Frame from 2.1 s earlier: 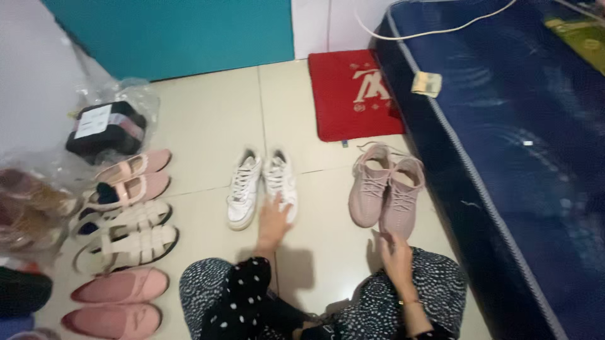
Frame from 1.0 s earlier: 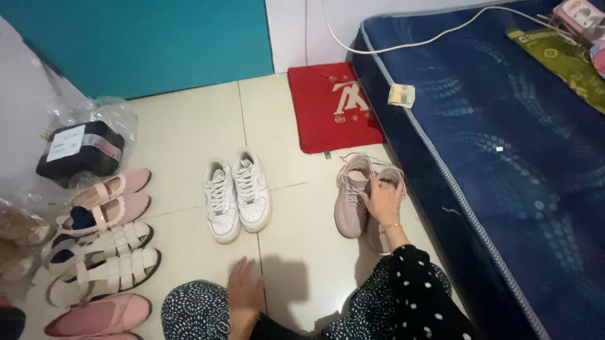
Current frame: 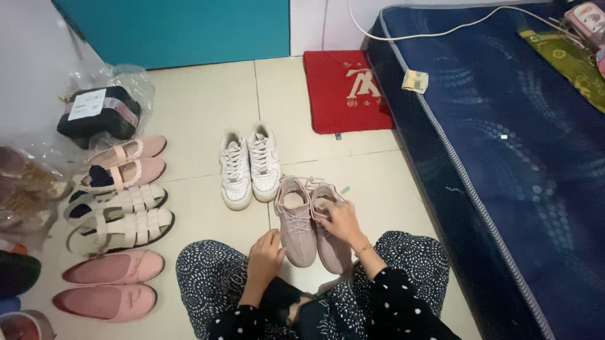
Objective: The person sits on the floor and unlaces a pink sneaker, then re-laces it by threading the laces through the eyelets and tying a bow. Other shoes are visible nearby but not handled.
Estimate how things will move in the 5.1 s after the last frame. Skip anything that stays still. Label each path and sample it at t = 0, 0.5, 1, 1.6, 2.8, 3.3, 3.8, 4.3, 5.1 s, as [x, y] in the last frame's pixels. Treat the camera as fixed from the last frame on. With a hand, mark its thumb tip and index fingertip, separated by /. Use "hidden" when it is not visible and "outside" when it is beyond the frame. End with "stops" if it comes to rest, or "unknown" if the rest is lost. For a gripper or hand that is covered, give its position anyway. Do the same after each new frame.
pink knit sneaker: [297, 223] [299, 212] [299, 212] [299, 212] [302, 164] stops
left hand: [285, 250]/[280, 232] [312, 254]/[310, 237] [319, 193]/[319, 193] [275, 199]/[280, 201] [292, 159]/[296, 152] [300, 219]/[302, 216] [303, 211]/[304, 203] [301, 231]/[300, 223] [298, 222]/[301, 226]
right hand: [319, 220]/[322, 211] [342, 207]/[341, 206] [336, 197]/[338, 200] [401, 200]/[396, 205] [342, 227]/[346, 214] [339, 225]/[348, 211] [348, 229]/[356, 223] [334, 232]/[340, 218] [333, 231]/[335, 216]

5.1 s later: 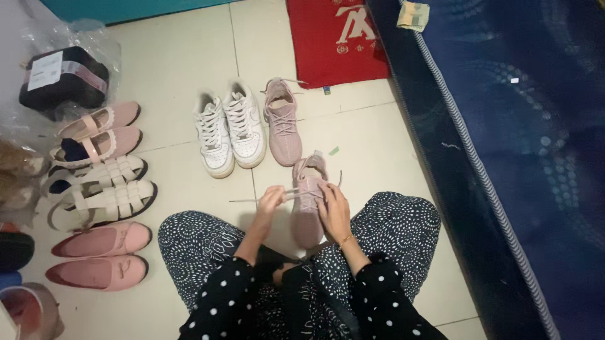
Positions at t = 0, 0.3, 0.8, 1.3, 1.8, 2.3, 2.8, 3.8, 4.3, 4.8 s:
pink shoelace: [302, 193] [304, 195] [292, 193] [294, 198] [301, 197] [300, 196] [315, 207] [326, 205] [302, 198] [308, 199]
left hand: [281, 191]/[285, 194] [301, 195]/[294, 186] [239, 186]/[240, 179] [295, 232]/[289, 218] [307, 236]/[301, 205] [309, 236]/[302, 207] [309, 238]/[302, 207] [300, 219]/[298, 200] [257, 185]/[250, 171] [304, 200]/[303, 193]
right hand: [318, 200]/[320, 183] [315, 203]/[317, 186] [314, 204]/[319, 186] [300, 199]/[302, 192] [317, 198]/[313, 198] [308, 197]/[315, 195] [334, 221]/[338, 217] [353, 168]/[352, 164] [321, 205]/[324, 196] [309, 210]/[310, 192]

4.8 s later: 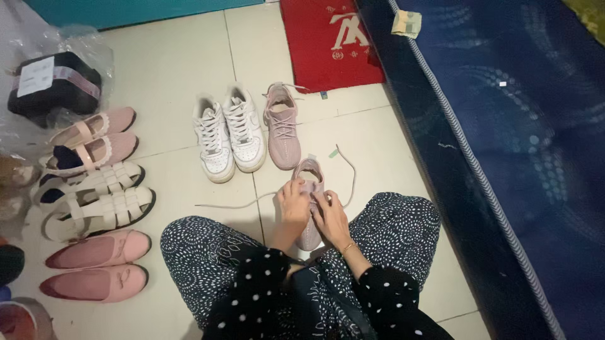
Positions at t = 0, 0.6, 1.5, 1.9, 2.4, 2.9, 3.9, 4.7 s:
pink shoelace: [311, 199] [306, 201] [309, 201] [292, 200] [300, 202] [281, 201] [319, 204] [325, 197]
left hand: [308, 200]/[307, 194] [305, 202]/[301, 192] [307, 198]/[306, 194] [259, 208]/[256, 199] [291, 192]/[292, 187] [242, 204]/[243, 204] [302, 205]/[301, 197] [299, 209]/[298, 196]
right hand: [313, 211]/[314, 193] [311, 211]/[313, 193] [314, 207]/[316, 194] [315, 206]/[317, 193] [314, 206]/[317, 193] [314, 208]/[314, 195] [338, 198]/[335, 199] [365, 181]/[365, 182]

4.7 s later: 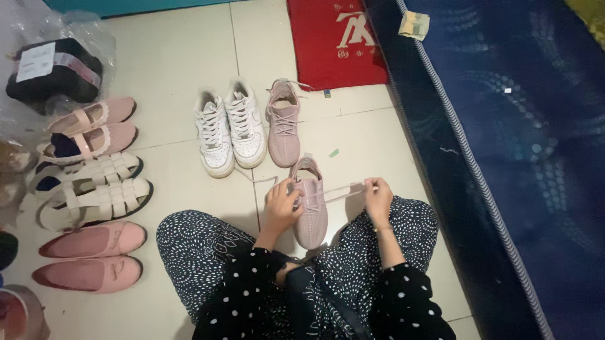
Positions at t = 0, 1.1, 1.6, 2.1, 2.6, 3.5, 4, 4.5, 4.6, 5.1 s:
pink shoelace: [326, 195] [320, 198] [311, 195] [312, 196] [316, 198] [300, 203] [311, 199] [311, 200] [305, 202] [307, 203]
left hand: [300, 206]/[300, 193] [302, 204]/[301, 193] [303, 200]/[300, 191] [303, 200]/[299, 194] [304, 201]/[298, 193] [288, 210]/[287, 210] [314, 205]/[313, 196] [310, 199]/[307, 196] [293, 199]/[292, 195] [298, 191]/[292, 178]
right hand: [367, 181]/[367, 182] [341, 190]/[341, 180] [305, 195]/[306, 191] [307, 193]/[308, 192] [332, 185]/[329, 188] [315, 211]/[316, 193] [312, 212]/[315, 193] stops

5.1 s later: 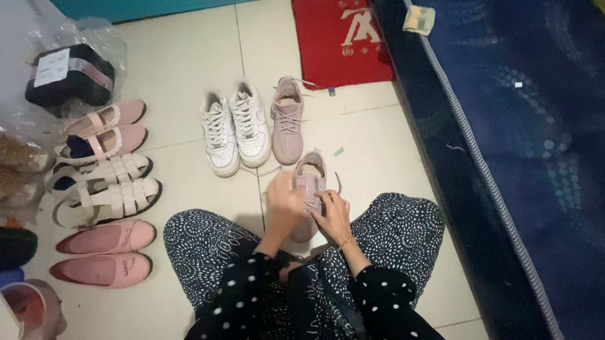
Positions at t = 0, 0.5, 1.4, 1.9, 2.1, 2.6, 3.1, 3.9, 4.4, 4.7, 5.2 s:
pink shoelace: [307, 203] [284, 199] [274, 190] [274, 189] [272, 190] [271, 191] [279, 202] [317, 205] [308, 204] [328, 200] [313, 203]
left hand: [298, 191]/[292, 178] [248, 195]/[245, 190] [308, 201]/[308, 200] [309, 202]/[309, 200] [307, 202]/[306, 200] [301, 201]/[299, 198] [273, 208]/[273, 206] [303, 216]/[299, 195] stops
right hand: [311, 212]/[316, 195] [313, 211]/[317, 194] [314, 204]/[319, 206] [316, 205]/[318, 206] [314, 205]/[317, 207] [311, 208]/[314, 211] [318, 205]/[321, 208] [343, 198]/[343, 200] [316, 201]/[314, 195] [370, 189]/[374, 185] [325, 199]/[321, 198]

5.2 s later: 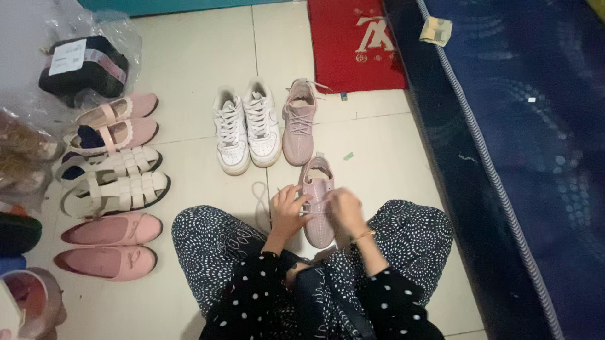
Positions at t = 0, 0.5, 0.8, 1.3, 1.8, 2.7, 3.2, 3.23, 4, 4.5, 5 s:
pink shoelace: [320, 205] [321, 208] [313, 206] [313, 206] [313, 205] [310, 206] [332, 206] [332, 205] [315, 209] [305, 205] [312, 208]
left hand: [311, 218]/[309, 197] [312, 217]/[310, 196] [304, 205]/[300, 195] [310, 206]/[304, 208] [311, 209]/[307, 209] [301, 201]/[299, 202] [299, 200]/[295, 205] [300, 201]/[295, 204] [303, 211]/[297, 210] [289, 202]/[287, 201] [317, 206]/[318, 200]
right hand: [333, 202]/[329, 201] [333, 203]/[330, 198] [315, 206]/[315, 202] [315, 205]/[313, 201] [315, 204]/[312, 204] [314, 203]/[313, 205] [339, 201]/[337, 201] [341, 200]/[342, 198] [323, 218]/[324, 202] [314, 221]/[322, 204] [316, 220]/[322, 203]

